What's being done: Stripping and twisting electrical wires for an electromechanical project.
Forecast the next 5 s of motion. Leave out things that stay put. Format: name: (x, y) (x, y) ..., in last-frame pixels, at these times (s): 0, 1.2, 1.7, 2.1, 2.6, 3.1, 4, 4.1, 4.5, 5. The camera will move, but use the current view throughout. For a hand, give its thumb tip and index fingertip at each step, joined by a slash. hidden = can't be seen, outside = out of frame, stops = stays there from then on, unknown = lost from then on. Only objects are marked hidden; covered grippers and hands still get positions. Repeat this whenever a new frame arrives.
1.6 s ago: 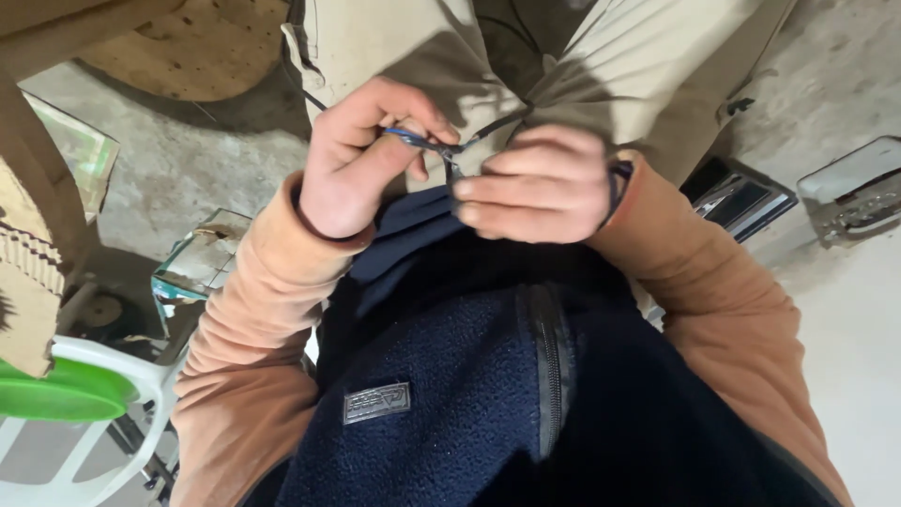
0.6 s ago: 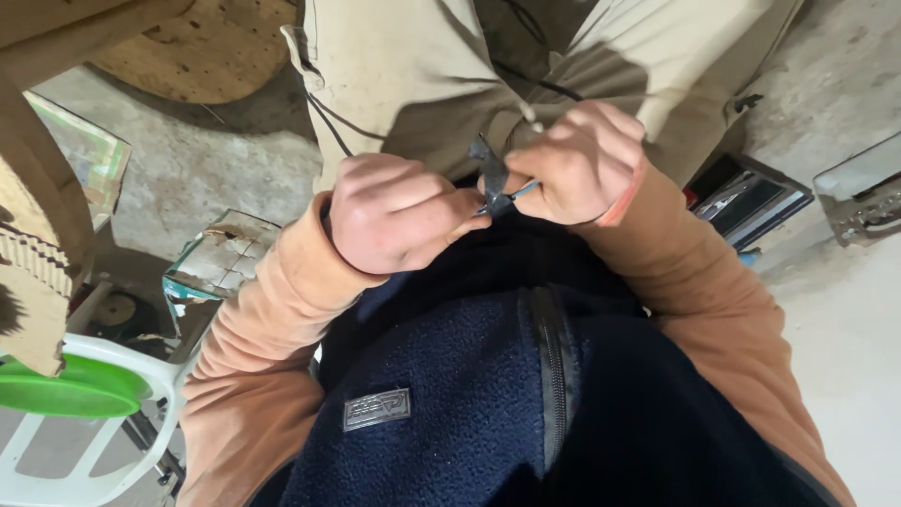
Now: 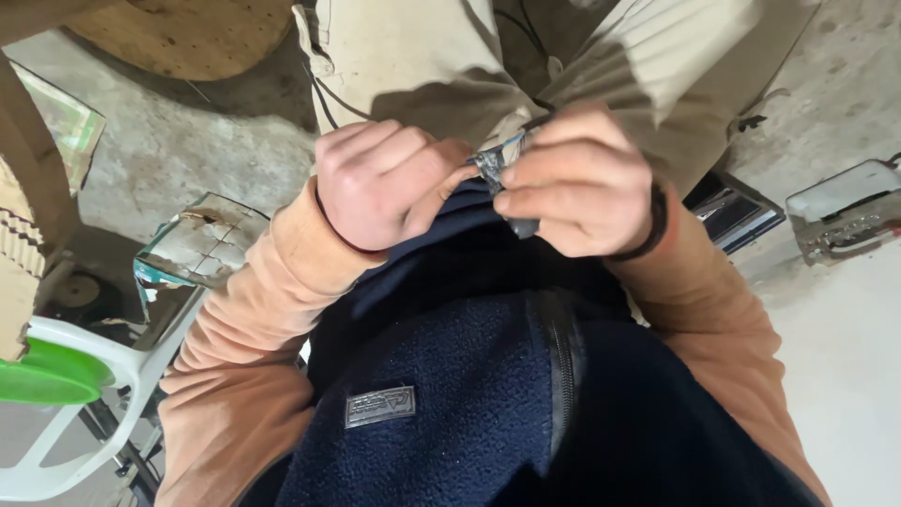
black cable with blue and brown wire ends: (415, 162) (400, 165) (406, 162) (410, 141) (453, 148) (453, 161) (444, 185) (455, 178) (457, 175) hidden
black power cord with plug: (535, 120) (538, 140) (525, 130) (528, 108) (533, 101) (519, 122) (527, 143) (553, 119) (521, 47) hidden
strip of black electrical tape: (507, 194) (491, 134) (498, 160) (514, 194) (552, 186) (506, 241) (475, 234) (485, 231) (528, 213) (575, 228)
left hand: (471, 170)/(462, 153) (457, 163)/(448, 192) (467, 154)/(458, 195) (474, 129)/(462, 131) (468, 153)/(472, 137) (453, 114)/(471, 79) (535, 177)/(559, 128) (543, 160)/(582, 113) (541, 87)/(559, 46) (474, 7)/(502, 31)
right hand: (513, 210)/(508, 197) (482, 124)/(513, 110) (510, 169)/(502, 134) (510, 175)/(515, 166) (528, 159)/(543, 158) (495, 212)/(508, 206) (492, 222)/(477, 240) (499, 216)/(485, 231) (534, 213)/(538, 227) (594, 253)/(596, 252)

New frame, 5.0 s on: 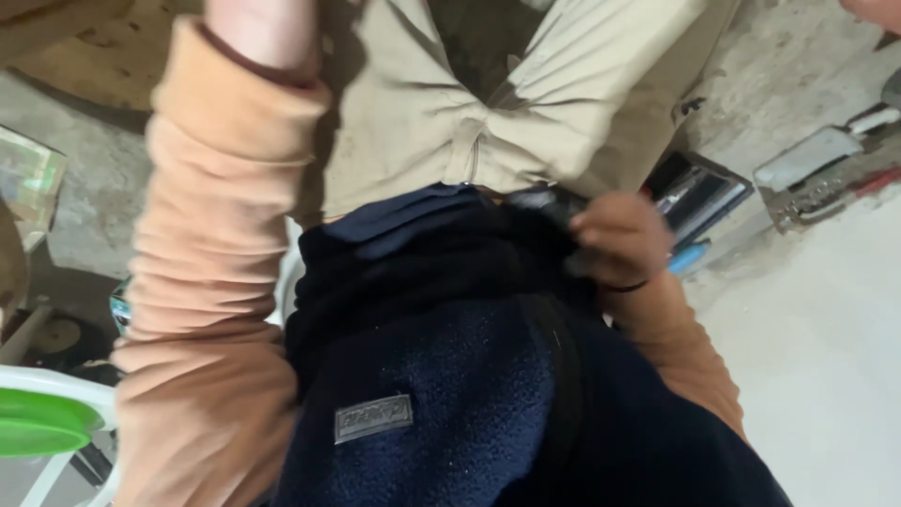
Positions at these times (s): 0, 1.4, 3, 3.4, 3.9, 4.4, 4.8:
black cable with blue and brown wire ends: hidden (323, 131) (248, 84) (252, 73) (249, 94) (273, 229) (317, 252)
black power cord with plug: hidden outside (372, 11) outside (408, 35) (474, 134) (555, 155)
left hand: outside/(469, 14) (504, 26)/outside (344, 86)/(317, 25) (334, 55)/(319, 3) (326, 83)/(320, 63) (356, 262)/(331, 234) (363, 281)/(341, 267)
right hand: (583, 237)/(585, 237) (509, 121)/(544, 10) unknown

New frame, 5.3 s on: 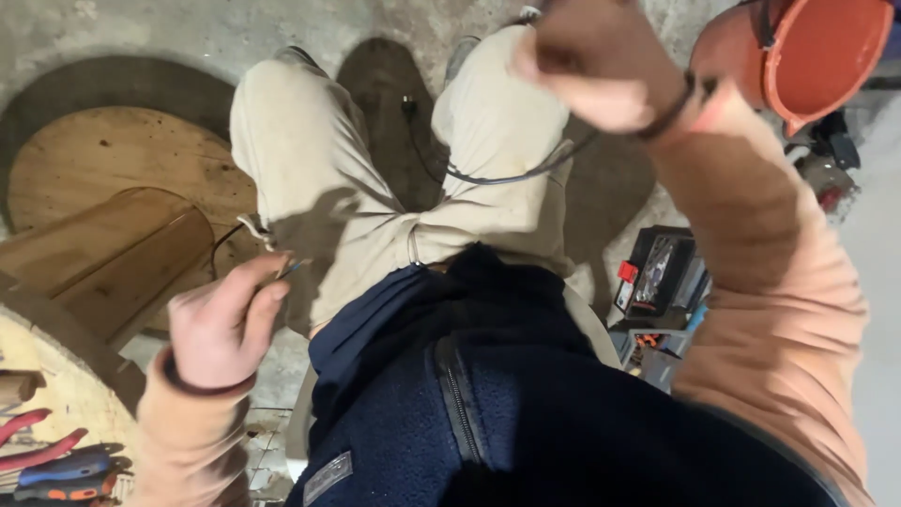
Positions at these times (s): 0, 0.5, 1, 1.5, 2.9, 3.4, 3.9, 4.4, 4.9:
black cable with blue and brown wire ends: (260, 275) (300, 211) (320, 215) (345, 210) (333, 195) (309, 169) (332, 186) (323, 176) (343, 165)
black power cord with plug: (514, 177) (336, 55) outside stops
left hand: (283, 280)/(280, 263) (311, 217)/(299, 207) (335, 219)/(329, 198) (369, 213)/(358, 210) (327, 209)/(316, 200) (311, 185)/(288, 185) (317, 195)/(299, 195) (303, 181)/(289, 176) (359, 172)/(369, 166)
right hand: (530, 85)/(538, 85) (361, 92)/(346, 71) (351, 197)/(345, 181) (411, 120)/(415, 135) (361, 162)/(361, 151) (468, 55)/(451, 54) (386, 180)/(384, 172) (375, 165)/(371, 142) (365, 127)/(355, 123)

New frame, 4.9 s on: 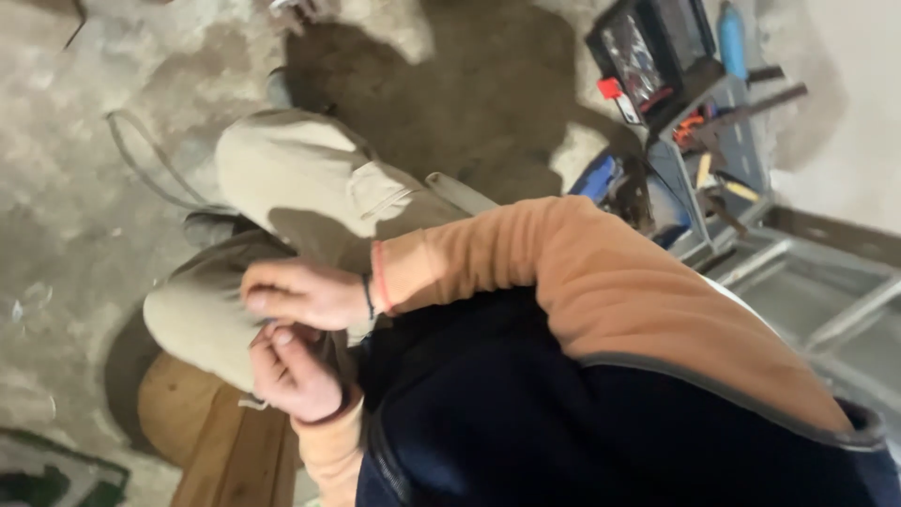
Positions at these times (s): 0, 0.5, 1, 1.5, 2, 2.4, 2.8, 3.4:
black cable with blue and brown wire ends: (268, 338) (305, 331) (308, 332) (296, 346) (306, 343) (308, 349) (313, 352) (317, 348)
left hand: (284, 331)/(292, 317) (315, 328)/(329, 319) (309, 326)/(320, 317) (301, 333)/(306, 327) (309, 327)/(304, 323) (313, 325)/(317, 326) (320, 332)/(321, 337) (319, 328)/(321, 338)
right hand: (257, 305)/(254, 303) (292, 272)/(297, 274) (298, 274)/(307, 274) (298, 321)/(301, 309) (299, 286)/(309, 287) (304, 194)/(314, 192) (322, 320)/(316, 314) (327, 316)/(319, 300)

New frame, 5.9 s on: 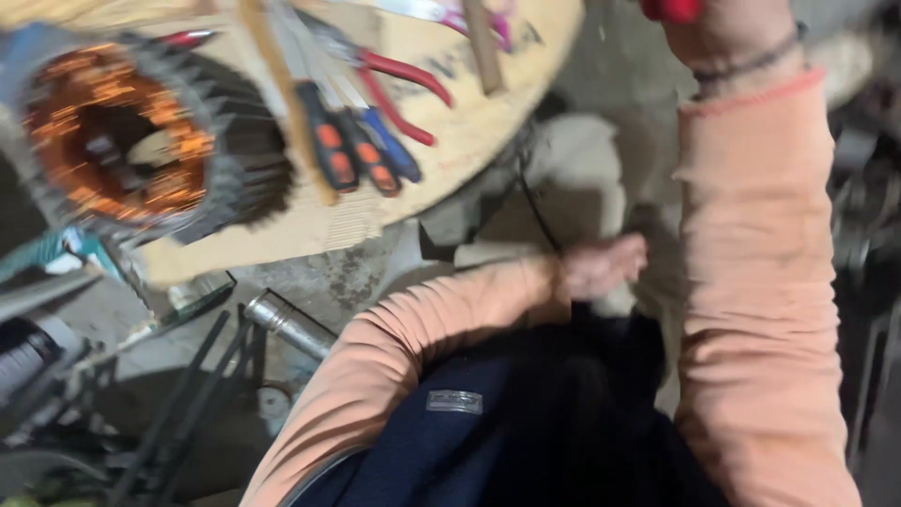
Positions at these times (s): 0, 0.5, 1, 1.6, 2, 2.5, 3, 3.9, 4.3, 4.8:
black cable with blue and brown wire ends: (556, 251) (650, 258) (679, 285) (647, 317) (632, 322) (608, 286) (635, 295) (623, 305) (632, 293) (634, 293)
large red-handled combination pliers: hidden (672, 305) (701, 308) (644, 349) (626, 357) (731, 376) (661, 317) (653, 346) (722, 341) (658, 325)
left hand: (633, 264)/(639, 264) (667, 270)/(673, 272) (696, 302)/(699, 303) (665, 356)/(663, 348) (653, 363)/(653, 357) (620, 306)/(615, 309) (663, 319)/(660, 323) (646, 338)/(647, 340) (652, 305)/(655, 302) (660, 325)/(673, 317)

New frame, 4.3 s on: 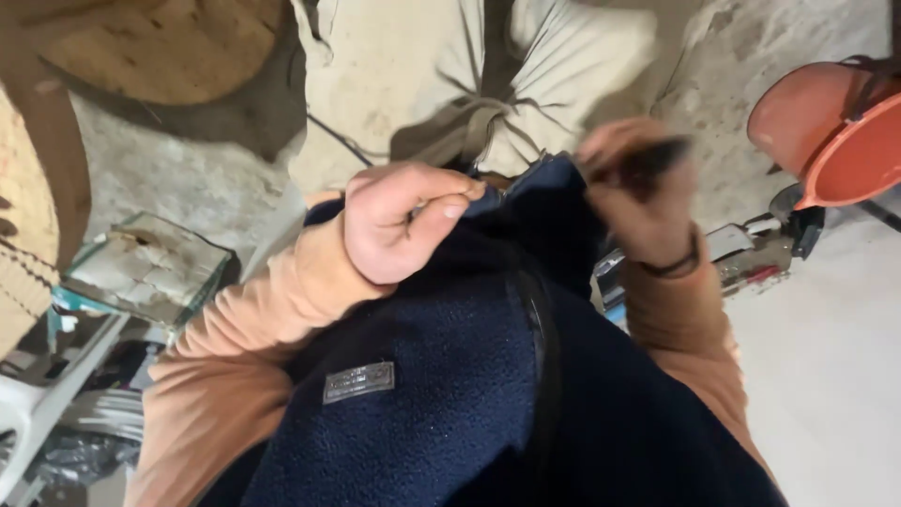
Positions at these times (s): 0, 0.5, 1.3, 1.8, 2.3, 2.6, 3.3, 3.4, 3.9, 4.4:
black cable with blue and brown wire ends: (415, 197) (412, 200) (413, 183) (428, 169) (438, 180) (438, 185) (442, 188) (444, 188) (430, 209) (429, 202)
large red-handled combination pliers: (648, 161) (519, 199) (772, 99) (703, 72) (546, 144) (533, 151) (527, 165) (526, 167) (621, 108) (546, 152)
left hand: (457, 195)/(467, 185) (486, 214)/(481, 202) (442, 190)/(462, 172) (459, 159)/(494, 177) (492, 176)/(519, 180) (493, 185)/(511, 203) (495, 191)/(506, 202) (494, 192)/(506, 201) (482, 210)/(498, 215) (475, 206)/(475, 205)
right hand: (602, 192)/(614, 163) (496, 204)/(503, 163) (748, 132)/(782, 65) (673, 95)/(712, 47) (549, 139)/(544, 105) (526, 152)/(523, 111) (518, 157)/(522, 126) (519, 158)/(523, 128) (564, 133)/(575, 125) (517, 133)/(528, 106)

